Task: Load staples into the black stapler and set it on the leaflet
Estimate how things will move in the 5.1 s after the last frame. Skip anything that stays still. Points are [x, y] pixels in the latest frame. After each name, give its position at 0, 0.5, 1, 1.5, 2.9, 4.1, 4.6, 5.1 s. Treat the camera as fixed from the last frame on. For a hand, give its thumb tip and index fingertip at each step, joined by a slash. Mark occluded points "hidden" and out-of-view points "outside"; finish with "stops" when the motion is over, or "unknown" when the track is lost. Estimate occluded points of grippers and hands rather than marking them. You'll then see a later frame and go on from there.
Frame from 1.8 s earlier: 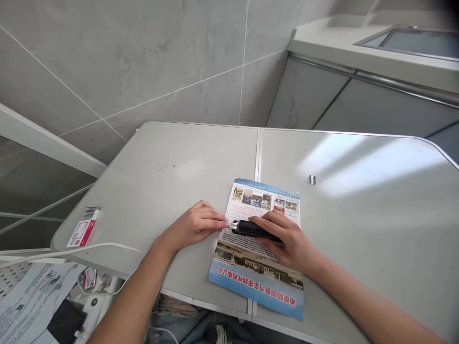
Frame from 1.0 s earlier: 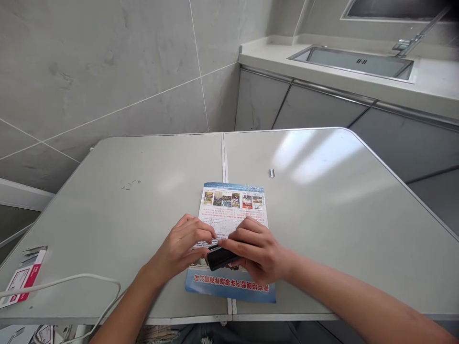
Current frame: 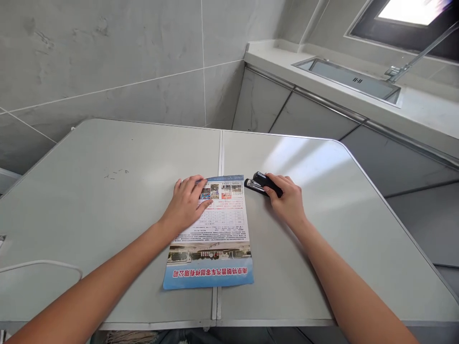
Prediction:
black stapler with orange end: [265, 184] [259, 196] [252, 203] [248, 204] [248, 203] [247, 200] [259, 195] [262, 188]
left hand: [212, 199]/[211, 182] [212, 200]/[213, 185] [220, 226]/[235, 214] [221, 223]/[235, 212] [223, 227]/[234, 213] [219, 222]/[231, 214] [219, 223]/[231, 207] [219, 222]/[229, 209]
right hand: [267, 187]/[262, 178] [257, 197]/[250, 191] [251, 207]/[242, 197] [247, 207]/[236, 194] [247, 207]/[234, 198] [252, 205]/[240, 195] [266, 199]/[262, 198] [268, 195]/[270, 196]

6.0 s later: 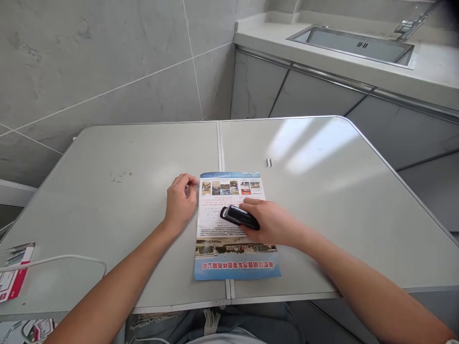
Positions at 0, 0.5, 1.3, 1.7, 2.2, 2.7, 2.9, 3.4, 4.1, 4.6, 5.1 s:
black stapler with orange end: [240, 217] [276, 226] [281, 228] [281, 228] [281, 228] [281, 228] [281, 228] [281, 228] [281, 228] [280, 229] [269, 225]
blue and white printed leaflet: [234, 226] [268, 234] [269, 233] [269, 233] [269, 233] [269, 233] [269, 233] [269, 233] [269, 233] [269, 233] [259, 237]
left hand: [191, 187]/[198, 187] [193, 190]/[200, 189] [193, 189]/[201, 188] [210, 193]/[208, 176] [191, 183]/[195, 184] [219, 200]/[209, 213] [194, 184]/[192, 192] [198, 196]/[193, 205] [148, 172]/[142, 168] [225, 206]/[231, 194] [213, 195]/[218, 198]
right hand: [247, 227]/[248, 223] [295, 255]/[282, 228] [294, 165]/[302, 173] [293, 166]/[301, 173] [293, 166]/[301, 174] [294, 166]/[301, 174] [294, 166]/[301, 173] [294, 165]/[301, 173] [289, 164]/[297, 174] [291, 237]/[274, 221] [281, 236]/[264, 228]

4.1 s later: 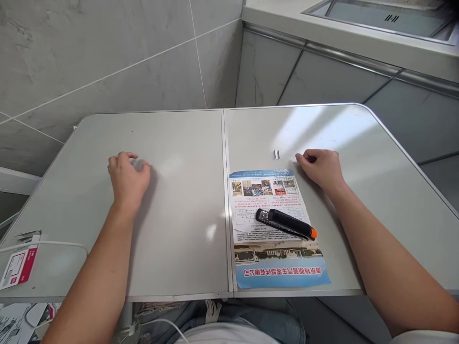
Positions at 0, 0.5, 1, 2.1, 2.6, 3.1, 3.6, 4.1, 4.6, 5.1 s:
black stapler with orange end: [286, 224] [285, 224] [273, 220] [182, 224] stops
blue and white printed leaflet: [274, 228] [274, 228] [262, 232] [179, 229] stops
small silver staple strips: [276, 154] [276, 154] [276, 154] [276, 154] [267, 153] [257, 153] [191, 152] [189, 156] stops
left hand: [148, 163]/[142, 159] [227, 199]/[234, 187] [215, 188]/[220, 191] [162, 174]/[167, 175] [165, 169]/[168, 171] [175, 170]/[181, 171] stops
right hand: [297, 156]/[306, 167] [297, 234]/[280, 216] [286, 232]/[268, 223] [175, 241]/[160, 223] [267, 152]/[268, 145] [255, 153]/[252, 150] [194, 147]/[193, 147] [203, 167]/[208, 163] stops

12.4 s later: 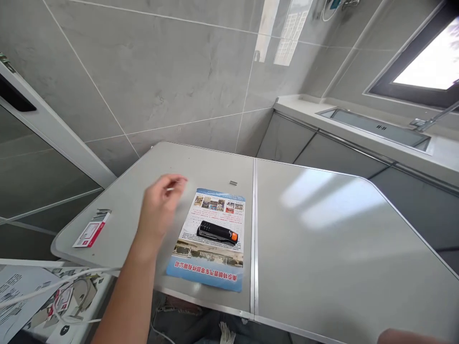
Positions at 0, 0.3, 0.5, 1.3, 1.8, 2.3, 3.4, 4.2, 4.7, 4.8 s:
black stapler with orange end: [217, 233] [217, 233] [217, 233] [217, 233] [217, 233] [217, 233] [235, 235] [257, 244] stops
blue and white printed leaflet: [212, 238] [212, 238] [212, 238] [211, 233] [211, 234] [208, 233] [231, 238] [253, 247] stops
left hand: [185, 180]/[187, 179] [213, 161]/[215, 165] [231, 176]/[231, 182] [225, 192]/[222, 197] [224, 192]/[220, 198] [223, 192]/[219, 197] [240, 193]/[236, 198] [249, 191]/[254, 188] [230, 187]/[229, 177] [229, 187]/[229, 177]

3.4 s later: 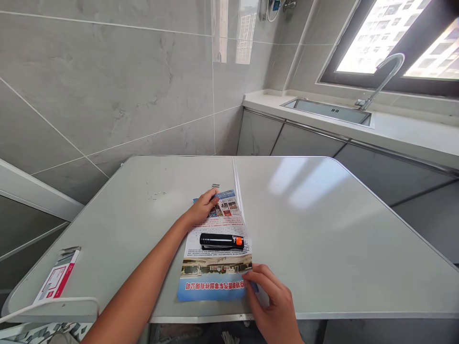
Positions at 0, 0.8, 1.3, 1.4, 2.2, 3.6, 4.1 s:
black stapler with orange end: [222, 242] [246, 243] [247, 244] [247, 244] [240, 223] stops
blue and white printed leaflet: [217, 246] [242, 248] [241, 249] [241, 249] [239, 231] stops
left hand: [221, 196]/[219, 202] [231, 193]/[236, 188] [212, 192]/[210, 182] [212, 192]/[210, 182] [220, 217]/[227, 212] [229, 236]/[221, 228] [229, 237]/[221, 230]
right hand: [250, 282]/[243, 282] [276, 279]/[271, 278] [277, 281]/[271, 285] [277, 279]/[272, 284] [246, 230]/[240, 220] [260, 219]/[270, 227] [255, 219]/[258, 222]

